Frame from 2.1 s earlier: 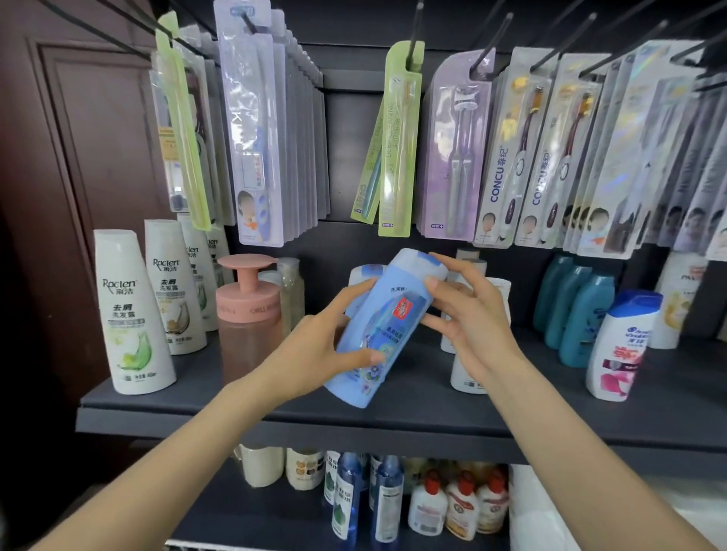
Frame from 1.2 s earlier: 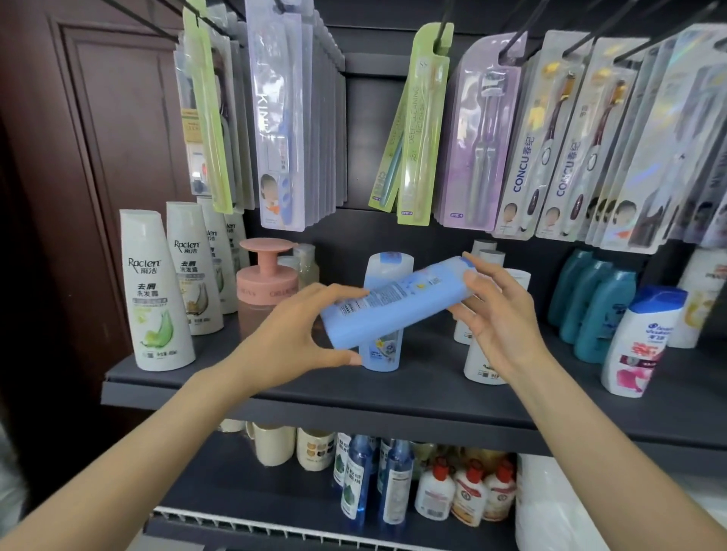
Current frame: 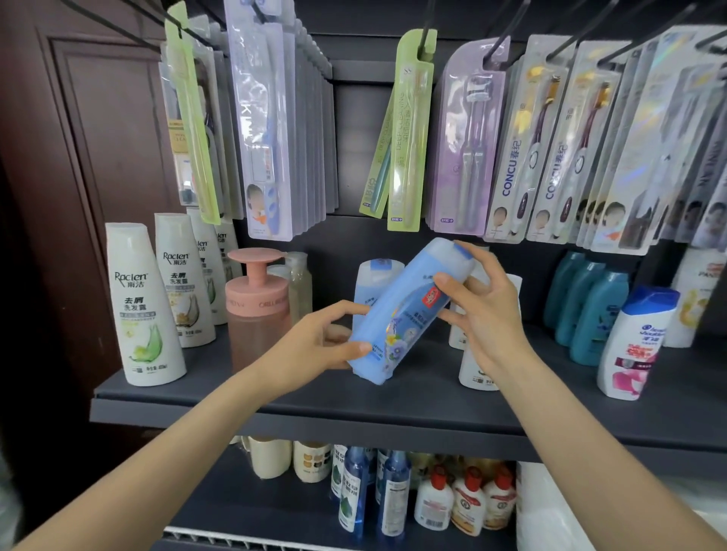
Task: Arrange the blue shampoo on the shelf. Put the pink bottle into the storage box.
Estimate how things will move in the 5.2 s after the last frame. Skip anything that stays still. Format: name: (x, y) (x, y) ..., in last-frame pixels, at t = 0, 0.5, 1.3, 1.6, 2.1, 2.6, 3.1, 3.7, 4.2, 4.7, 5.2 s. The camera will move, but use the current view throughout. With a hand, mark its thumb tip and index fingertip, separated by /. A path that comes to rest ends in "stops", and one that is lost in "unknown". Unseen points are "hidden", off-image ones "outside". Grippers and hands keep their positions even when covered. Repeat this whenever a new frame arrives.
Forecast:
light blue shampoo bottle: (409, 311) (435, 320) (397, 295) (397, 295) (378, 279) (376, 275) (380, 280) stops
left hand: (371, 347)/(378, 317) (372, 284)/(380, 254) (377, 283)/(384, 267) (377, 283)/(382, 266) (379, 281)/(382, 266) (379, 283)/(381, 266) (383, 285)/(391, 260) (248, 304)/(247, 285) (242, 321)/(235, 278) (242, 316)/(227, 278) (253, 306)/(239, 276)
right hand: (434, 276)/(449, 245) (432, 289)/(439, 250) (403, 273)/(408, 242) (404, 284)/(431, 245) (387, 273)/(401, 244) (383, 275)/(399, 242) (418, 264)/(409, 257) (324, 302)/(314, 289) (241, 343)/(282, 286) (235, 348)/(279, 284) (242, 352)/(277, 279)

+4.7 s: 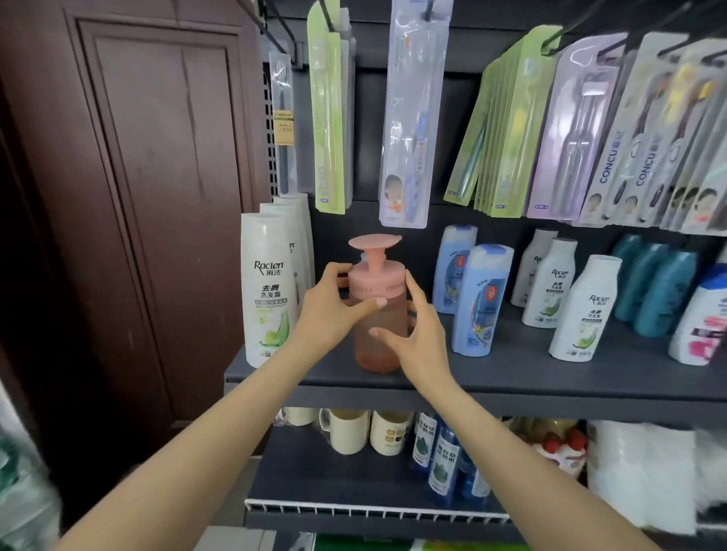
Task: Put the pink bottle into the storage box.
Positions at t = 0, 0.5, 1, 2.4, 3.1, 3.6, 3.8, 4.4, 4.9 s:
pink pump bottle: (378, 307) (387, 304) (390, 307) outside outside outside outside outside outside
left hand: (384, 298)/(355, 262) (394, 288)/(362, 261) (392, 291)/(364, 263) outside outside outside outside outside outside
right hand: (369, 328)/(406, 268) (380, 331)/(413, 262) (380, 336)/(415, 262) outside outside outside outside outside outside

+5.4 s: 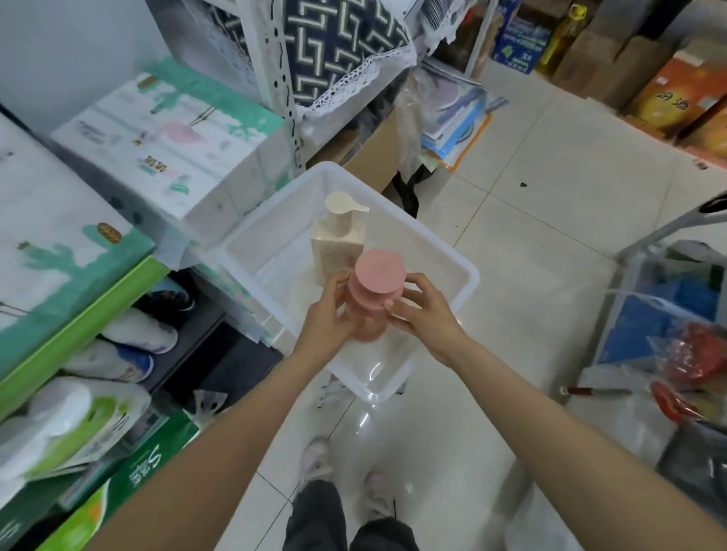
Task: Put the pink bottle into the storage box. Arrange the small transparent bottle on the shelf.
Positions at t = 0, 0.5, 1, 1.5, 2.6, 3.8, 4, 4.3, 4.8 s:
left hand: (367, 310)/(356, 274) (360, 315)/(347, 296) (262, 386)/(264, 379) outside unknown
right hand: (383, 299)/(390, 279) (389, 320)/(397, 303) (330, 374)/(316, 364) outside unknown

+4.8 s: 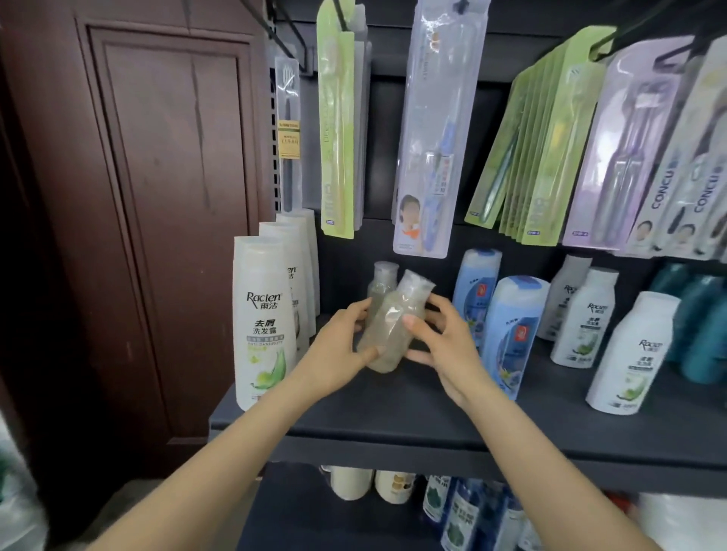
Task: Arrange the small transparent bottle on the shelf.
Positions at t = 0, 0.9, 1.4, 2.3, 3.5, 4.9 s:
small transparent bottle: (382, 284) (382, 284) (382, 284) (382, 284) (382, 284) (397, 284)
left hand: (382, 346)/(375, 294) (385, 378)/(379, 313) (374, 374)/(368, 322) (388, 346)/(381, 320) (400, 340)/(381, 299) (385, 312)/(379, 287)
right hand: (404, 314)/(411, 291) (442, 310)/(446, 304) (451, 319)/(455, 321) (431, 297)/(434, 291) (394, 294)/(386, 281) (402, 281)/(404, 280)

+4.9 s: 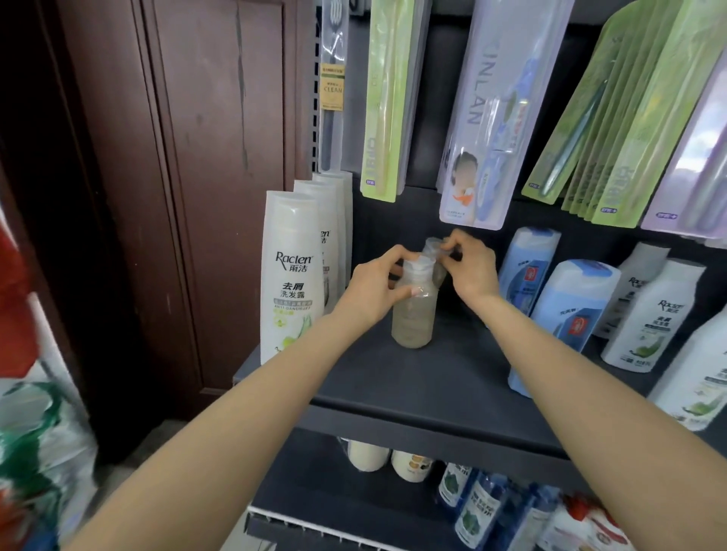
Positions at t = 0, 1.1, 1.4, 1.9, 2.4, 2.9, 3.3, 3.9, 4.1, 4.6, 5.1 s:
small transparent bottle: (415, 304) (423, 282) (423, 282) (423, 282) (423, 282) (423, 282) (423, 282) (423, 282) (424, 305) stops
small transparent bottle: (435, 261) (446, 334) (436, 326) (441, 332) (442, 313) (445, 336) (452, 348) (469, 326) (466, 317) (465, 303) (443, 261)
left hand: (421, 289)/(417, 262) (426, 310)/(426, 291) (415, 357)/(415, 301) (397, 356)/(422, 293) (390, 335)/(423, 283) (421, 366)/(424, 301) (448, 349)/(448, 289) (416, 268)/(418, 248) (429, 287)/(422, 262) (431, 295)/(422, 264) (433, 294)/(425, 263)
right hand: (441, 257)/(444, 256) (486, 282)/(483, 283) (487, 283)/(479, 290) (502, 305)/(492, 280) (493, 311)/(497, 272) (493, 301)/(486, 279) (464, 295)/(465, 284) (477, 282)/(475, 277) (475, 280)/(469, 273) (456, 305)/(471, 259) (426, 261)/(432, 254)

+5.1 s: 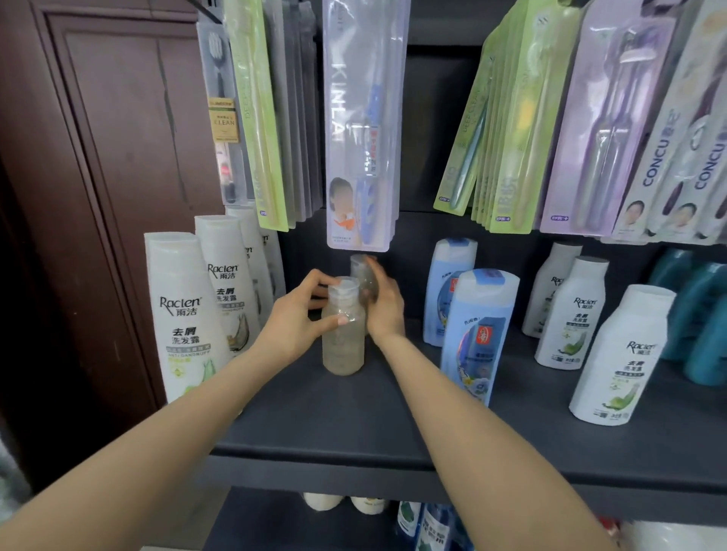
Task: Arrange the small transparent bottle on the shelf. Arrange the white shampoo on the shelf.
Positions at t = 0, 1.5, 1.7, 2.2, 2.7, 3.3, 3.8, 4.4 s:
small transparent bottle: (343, 327) (341, 352) stops
small transparent bottle: (362, 281) (329, 270) (329, 270) hidden hidden hidden hidden hidden
tall white Rocien shampoo bottle: (186, 324) (186, 324) (186, 324) (186, 337) (131, 335) (85, 312) (69, 326) (91, 315)
left hand: (350, 317)/(341, 286) (115, 313)/(106, 270) (128, 315)/(133, 262) (136, 321)/(151, 271) (42, 399)/(78, 333) outside outside (29, 361)/(16, 300)
right hand: (348, 282)/(357, 273) (186, 304)/(188, 241) (149, 296)/(157, 220) (125, 273)/(160, 228) (66, 276)/(106, 242) (2, 257)/(64, 253) outside/(19, 256) outside/(47, 258)

